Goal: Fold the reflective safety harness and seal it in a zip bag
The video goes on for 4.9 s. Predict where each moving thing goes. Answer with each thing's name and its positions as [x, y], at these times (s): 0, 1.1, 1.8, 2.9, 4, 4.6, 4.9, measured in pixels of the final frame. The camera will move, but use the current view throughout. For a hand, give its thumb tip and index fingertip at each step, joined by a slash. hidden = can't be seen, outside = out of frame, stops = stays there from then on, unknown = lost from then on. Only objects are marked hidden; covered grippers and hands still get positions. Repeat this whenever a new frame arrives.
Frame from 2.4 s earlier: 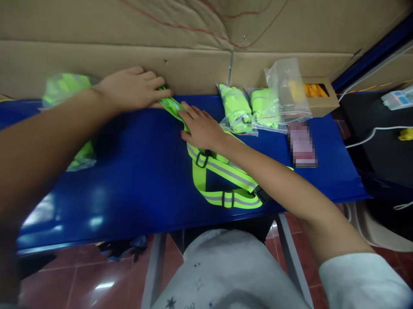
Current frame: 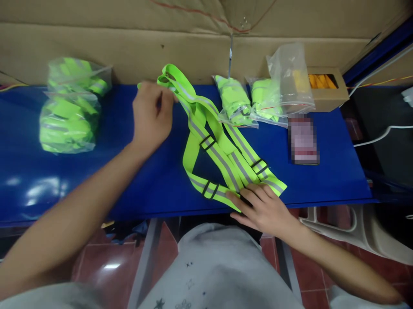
neon green reflective safety harness: [213, 137] [208, 139] [209, 131] [199, 135] [208, 136] [213, 133] [210, 131]
left hand: [173, 96]/[181, 105] [203, 185]/[215, 176] [208, 180]/[218, 159] [193, 160]/[196, 145] [197, 137]/[207, 135] [199, 122]/[196, 124] [184, 131]/[190, 123]
right hand: [232, 216]/[228, 194] [230, 171]/[226, 152] [233, 166]/[223, 160] [204, 152]/[207, 148] [210, 172]/[206, 153] [215, 195]/[213, 168] [220, 200]/[216, 174]

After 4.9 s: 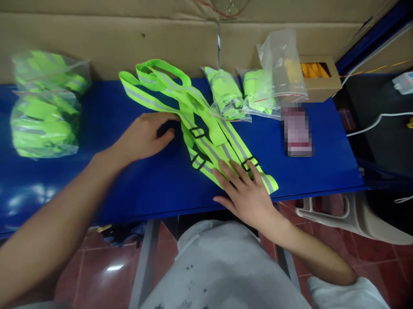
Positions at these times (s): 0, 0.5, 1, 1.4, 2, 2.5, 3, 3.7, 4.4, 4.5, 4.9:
neon green reflective safety harness: [201, 127] [200, 133] [201, 140] [199, 142] [193, 145] [194, 142] [188, 138] [198, 122] [198, 127] [199, 126] [190, 118]
left hand: [174, 128]/[180, 119] [191, 104]/[165, 83] [195, 86]/[179, 79] [200, 87]/[179, 69] [173, 89]/[166, 80] [170, 65]/[150, 66] [199, 211]/[216, 180] [208, 183]/[234, 150] [207, 179]/[226, 151] [208, 177]/[224, 148] [208, 166]/[223, 139]
right hand: [215, 197]/[210, 172] [211, 212]/[205, 186] [218, 206]/[205, 193] [217, 211]/[200, 203] [233, 211]/[210, 203] [255, 199]/[238, 192] [250, 203]/[236, 197] [254, 207]/[244, 208] [262, 212]/[246, 207] [263, 211]/[246, 207] [230, 206]/[230, 204]

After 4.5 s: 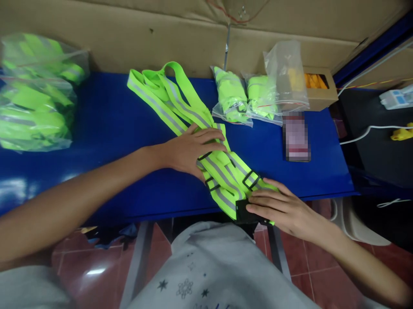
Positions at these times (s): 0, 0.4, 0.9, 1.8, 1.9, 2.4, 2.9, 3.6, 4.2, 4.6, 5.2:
neon green reflective safety harness: [203, 127] [196, 118] [196, 117] [197, 115] [197, 115] [193, 115] [192, 114] [197, 125] [202, 145] [204, 146] [200, 143]
left hand: [209, 178]/[226, 150] [210, 167]/[226, 141] [209, 166]/[226, 142] [207, 166]/[225, 140] [207, 166]/[225, 141] [206, 164]/[227, 140] [206, 162]/[226, 139] [207, 176]/[232, 149] [202, 173]/[225, 141] [203, 170]/[227, 140] [198, 130]/[209, 114]
right hand: [264, 213]/[247, 209] [235, 208]/[233, 205] [221, 183]/[210, 176] [232, 178]/[221, 177] [233, 177]/[223, 178] [223, 163]/[221, 165] [219, 181]/[203, 162] [218, 175]/[215, 168] [209, 179]/[200, 169] [217, 201]/[202, 169] [209, 194]/[204, 176]

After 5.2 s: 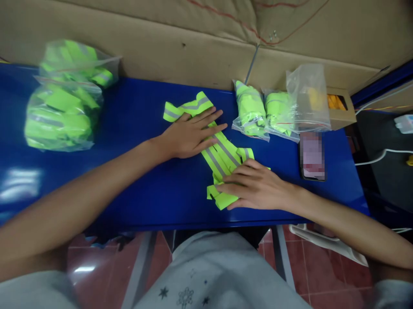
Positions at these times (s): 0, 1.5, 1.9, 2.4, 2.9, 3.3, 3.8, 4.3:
neon green reflective safety harness: [218, 154] [211, 142] [214, 145] [210, 149] [207, 160] [208, 156] [211, 160] [209, 156]
left hand: [216, 141]/[227, 126] [212, 120]/[221, 111] [212, 120]/[221, 112] [217, 129]/[226, 123] [217, 134]/[229, 128] [218, 134]/[229, 128] [221, 140]/[233, 134] [216, 147]/[233, 133]
right hand: [225, 210]/[220, 189] [211, 167]/[207, 158] [225, 191]/[213, 163] [213, 173]/[217, 171] [209, 158]/[203, 152] [221, 182]/[206, 156] [219, 165]/[208, 157] [213, 151]/[203, 139]

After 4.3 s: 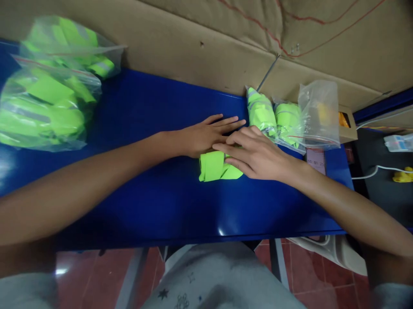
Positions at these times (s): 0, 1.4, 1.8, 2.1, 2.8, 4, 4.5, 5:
neon green reflective safety harness: [218, 165] [221, 164] [218, 165] [211, 153] [214, 173] [215, 157] [217, 156] [213, 166]
clear plastic zip bag: [319, 115] [319, 115] [319, 115] [319, 115] [169, 124] [179, 138] [177, 142] [178, 142]
left hand: [224, 155]/[242, 141] [222, 179]/[230, 162] [223, 176]/[229, 169] [303, 147]/[310, 136] [166, 146]/[170, 135] [196, 169]/[204, 157] [214, 183]/[222, 159] [212, 185]/[224, 147]
right hand: [226, 162]/[215, 148] [220, 177]/[215, 154] [215, 178]/[212, 154] [216, 182]/[212, 151] [218, 188]/[215, 164] [219, 172]/[223, 148] [216, 171]/[223, 151] [212, 178]/[216, 155]

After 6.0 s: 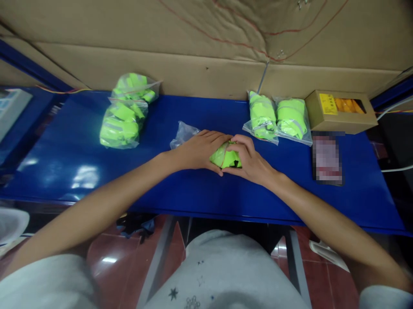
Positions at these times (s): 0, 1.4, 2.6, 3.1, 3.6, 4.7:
neon green reflective safety harness: [224, 156] [220, 152] [239, 147] [239, 144] [230, 148] [234, 133]
clear plastic zip bag: [194, 142] [190, 135] [214, 136] [229, 145] [225, 148] [233, 132]
left hand: [222, 176]/[232, 141] [217, 170]/[226, 137] [236, 149]/[244, 129] [236, 153]/[242, 131] [244, 162]/[241, 145] [241, 147]/[237, 150]
right hand: [223, 170]/[224, 149] [231, 166]/[226, 150] [246, 145]/[237, 134] [247, 144]/[242, 133] [238, 149]/[241, 155] [248, 137]/[257, 151]

